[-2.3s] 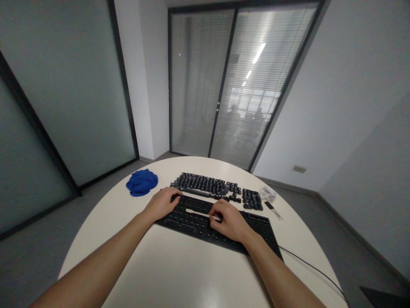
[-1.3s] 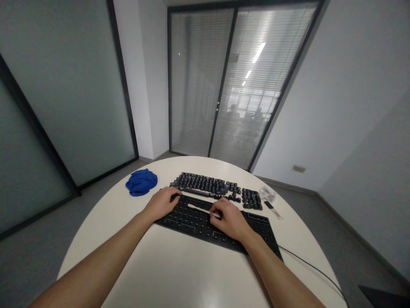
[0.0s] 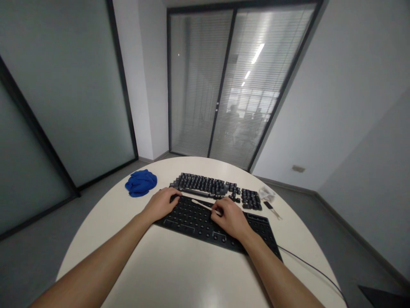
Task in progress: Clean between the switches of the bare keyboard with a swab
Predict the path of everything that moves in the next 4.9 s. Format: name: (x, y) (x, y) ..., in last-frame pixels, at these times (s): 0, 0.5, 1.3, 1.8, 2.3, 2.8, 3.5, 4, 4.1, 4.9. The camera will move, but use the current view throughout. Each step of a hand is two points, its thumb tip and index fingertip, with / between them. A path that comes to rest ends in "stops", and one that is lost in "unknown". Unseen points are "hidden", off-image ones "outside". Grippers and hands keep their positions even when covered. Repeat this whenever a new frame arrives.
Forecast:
white cleaning swab: (206, 206) (205, 208) (204, 209) (204, 209) (202, 214) (200, 221) (198, 221) (202, 209) (203, 207) (208, 204)
black keyboard without keycaps: (211, 223) (212, 223) (212, 223) (211, 223) (212, 223) (211, 223) (199, 219) stops
right hand: (215, 212)/(214, 213) (215, 213)/(213, 214) (214, 214)/(213, 214) (213, 214)/(213, 215) (214, 218)/(211, 218) (214, 224)/(210, 224) (212, 224)/(208, 224) (213, 214)/(211, 215) (213, 212)/(212, 214) (215, 208)/(214, 209)

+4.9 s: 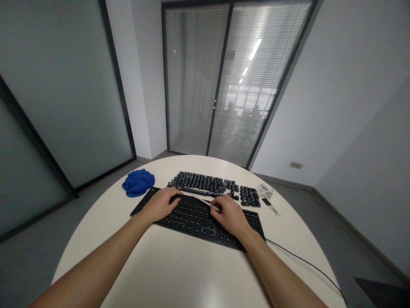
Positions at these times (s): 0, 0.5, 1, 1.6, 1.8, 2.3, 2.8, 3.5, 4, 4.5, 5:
white cleaning swab: (206, 203) (203, 205) (200, 209) (197, 218) (198, 215) (200, 211) (202, 207) (204, 204) (202, 207) (200, 209) (199, 210)
right hand: (213, 207)/(212, 208) (213, 210)/(211, 212) (213, 216)/(210, 216) (211, 221)/(208, 222) (211, 219)/(209, 219) (212, 216)/(210, 216) (213, 212)/(212, 214) (214, 209)/(213, 210) (213, 213)/(212, 214) (211, 215)/(209, 215) (208, 216)/(206, 216)

